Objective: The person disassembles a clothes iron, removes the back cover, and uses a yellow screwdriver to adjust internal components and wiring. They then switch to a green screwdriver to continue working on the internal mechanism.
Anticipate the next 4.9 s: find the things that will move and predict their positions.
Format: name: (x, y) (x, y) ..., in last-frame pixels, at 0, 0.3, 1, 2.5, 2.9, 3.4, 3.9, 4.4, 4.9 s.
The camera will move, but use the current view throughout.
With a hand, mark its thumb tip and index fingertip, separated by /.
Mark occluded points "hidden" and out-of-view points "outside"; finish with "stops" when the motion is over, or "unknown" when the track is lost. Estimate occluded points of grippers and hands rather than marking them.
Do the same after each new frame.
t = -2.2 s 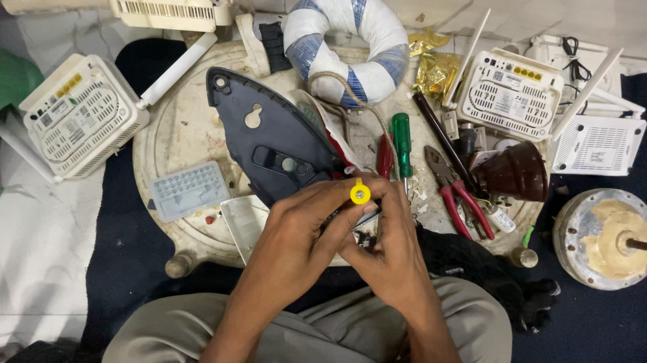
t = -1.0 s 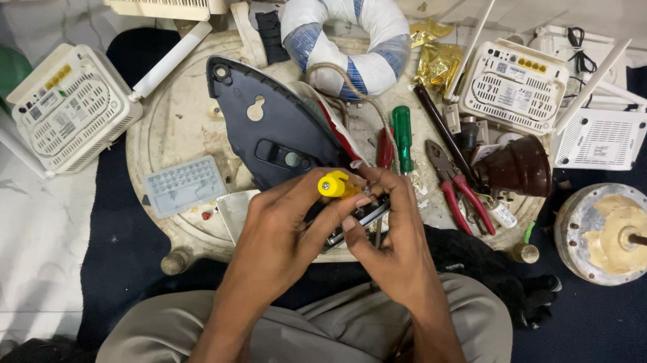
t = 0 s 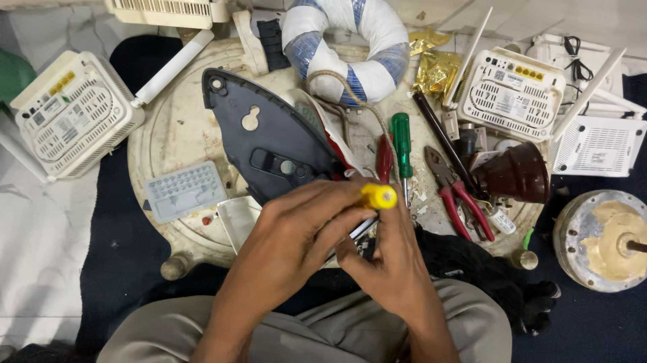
yellow screwdriver: (374, 197) (375, 194) (371, 184) (314, 165) (295, 158) (242, 200) (302, 215) (291, 206) (291, 206)
disassembled clothes iron: (295, 158) (294, 158) (290, 159) (290, 149) (303, 159) (312, 166) (320, 162) stops
left hand: (363, 221)/(367, 187) (362, 216)/(365, 183) (353, 213)/(362, 177) (332, 188)/(327, 157) (319, 183)/(318, 132) (267, 220)/(251, 191) (308, 225)/(290, 221) (287, 222)/(280, 215) (316, 230)/(306, 236)
right hand: (343, 242)/(361, 182) (338, 251)/(364, 186) (326, 250)/(359, 176) (326, 242)/(359, 172) (351, 223)/(367, 170) (368, 211)/(404, 165) (377, 209)/(398, 169) (375, 211)/(390, 170) (376, 214)/(391, 166)

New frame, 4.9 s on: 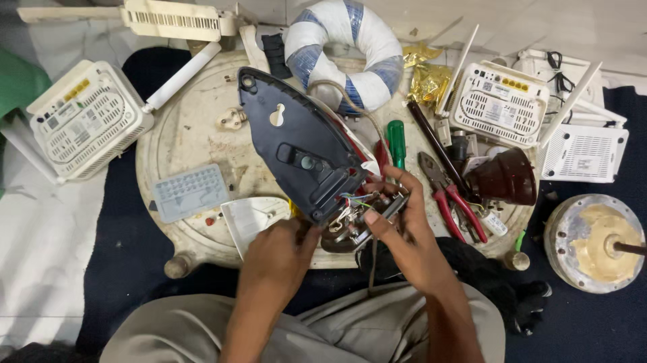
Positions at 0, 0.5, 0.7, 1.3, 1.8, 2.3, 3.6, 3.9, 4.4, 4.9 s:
left hand: (317, 229)/(308, 236) (327, 218)/(334, 198) (332, 228)/(337, 205) (334, 227)/(339, 206) (324, 235)/(339, 218) (321, 233)/(331, 207) (323, 215)/(329, 189) (323, 216)/(328, 192) (334, 221)/(335, 206) (337, 231)/(333, 217)
right hand: (373, 211)/(385, 168) (372, 218)/(380, 170) (368, 223)/(380, 168) (374, 223)/(373, 188) (382, 212)/(370, 192) (388, 217)/(373, 192) (383, 212)/(372, 189) (386, 210)/(374, 190) (393, 206)/(379, 189) (399, 204)/(381, 186)

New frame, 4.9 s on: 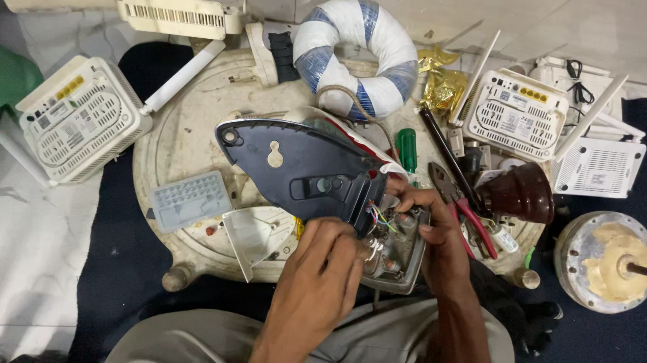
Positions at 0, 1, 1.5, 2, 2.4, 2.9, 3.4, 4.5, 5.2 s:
disassembled clothes iron: (339, 185) (324, 184) (321, 178) (329, 181) (326, 182) (332, 185) (329, 183) (334, 173) (321, 184)
left hand: (359, 257)/(357, 244) (344, 238)/(353, 215) (323, 225)/(329, 197) (379, 291)/(355, 261) (366, 261)/(355, 249) (366, 260)/(352, 250) (366, 260)/(351, 248) (366, 293)/(352, 260) (293, 233)/(286, 222)
right hand: (423, 228)/(403, 205) (406, 233)/(390, 200) (382, 235)/(371, 201) (378, 239)/(374, 205) (415, 213)/(407, 201) (389, 228)/(391, 216) (381, 225)/(383, 213) (396, 226)/(389, 201) (400, 219)/(392, 188)

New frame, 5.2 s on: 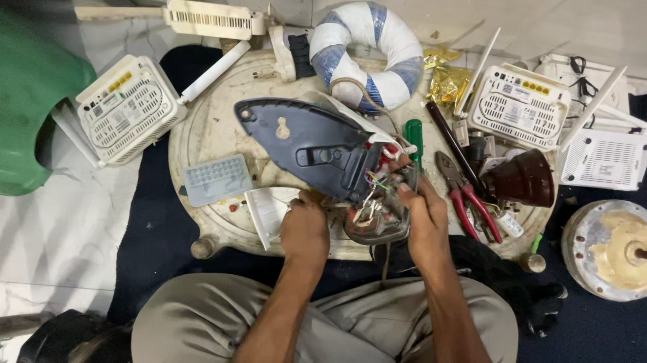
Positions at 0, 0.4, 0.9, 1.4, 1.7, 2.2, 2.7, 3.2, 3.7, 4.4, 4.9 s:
yellow screwdriver: (321, 204) (311, 208) (297, 192) (349, 164) (349, 164) (354, 166) (361, 172) (382, 179) (390, 178) (402, 161) (385, 160)
disassembled clothes iron: (335, 158) (336, 157) (331, 160) (322, 150) (322, 154) (321, 155) (324, 157) (322, 158) (318, 162) (322, 146) (317, 158)
left hand: (310, 211)/(304, 202) (329, 219)/(302, 211) (309, 214)/(303, 188) (356, 183)/(353, 151) (355, 181)/(356, 147) (357, 183)/(360, 157) (367, 192)/(363, 160) (373, 200)/(378, 163) (376, 197)/(377, 167) (395, 188)/(418, 127) (369, 189)/(380, 154)
right hand: (405, 189)/(399, 163) (407, 187)/(402, 159) (407, 185)/(397, 158) (373, 202)/(390, 156) (369, 208)/(388, 164) (368, 212)/(388, 166) (367, 212)/(385, 169) (361, 220)/(384, 170) (353, 228)/(370, 184) (367, 208)/(373, 181) (358, 220)/(379, 177)

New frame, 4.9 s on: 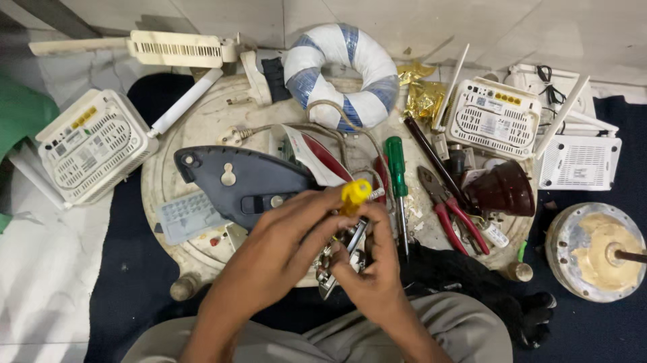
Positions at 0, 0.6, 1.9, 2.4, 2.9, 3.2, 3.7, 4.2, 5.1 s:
yellow screwdriver: (353, 199) (356, 198) (357, 199) (368, 217) (366, 220) (345, 203) (346, 210) (359, 208) (372, 224)
disassembled clothes iron: (289, 191) (287, 193) (282, 190) (283, 192) (282, 189) (282, 187) (278, 188) (278, 190) (278, 202)
left hand: (340, 228)/(349, 189) (342, 223)/(350, 196) (342, 226)/(349, 196) (350, 237)/(361, 202) (351, 239)/(363, 208) (342, 231)/(349, 205) (346, 234)/(354, 205) (357, 234)/(358, 206) (359, 237)/(363, 206)
right hand: (336, 251)/(353, 207) (336, 248)/(361, 201) (336, 252)/(361, 203) (335, 260)/(366, 205) (340, 255)/(356, 208) (342, 253)/(360, 207) (346, 259)/(359, 213) (345, 257)/(361, 207) (342, 263)/(349, 218)

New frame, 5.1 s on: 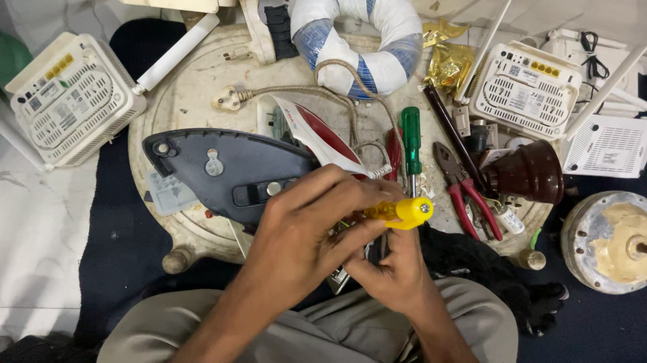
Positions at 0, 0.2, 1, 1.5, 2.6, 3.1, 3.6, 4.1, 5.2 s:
yellow screwdriver: (396, 213) (397, 219) (371, 206) (351, 183) (373, 226) (365, 221) (370, 233) (385, 235) (431, 256)
left hand: (378, 226)/(387, 191) (376, 231)/(374, 202) (358, 227)/(370, 191) (353, 217)/(366, 185) (362, 235)/(353, 211) (357, 234)/(356, 210) (367, 241)/(362, 213) (379, 245)/(358, 217) (409, 272)/(427, 214)
right hand: (348, 248)/(360, 199) (337, 251)/(361, 199) (345, 246)/(364, 192) (353, 242)/(376, 190) (349, 246)/(381, 191) (343, 248)/(380, 195) (350, 252)/(378, 197) (336, 254)/(358, 207) (364, 235)/(364, 220)

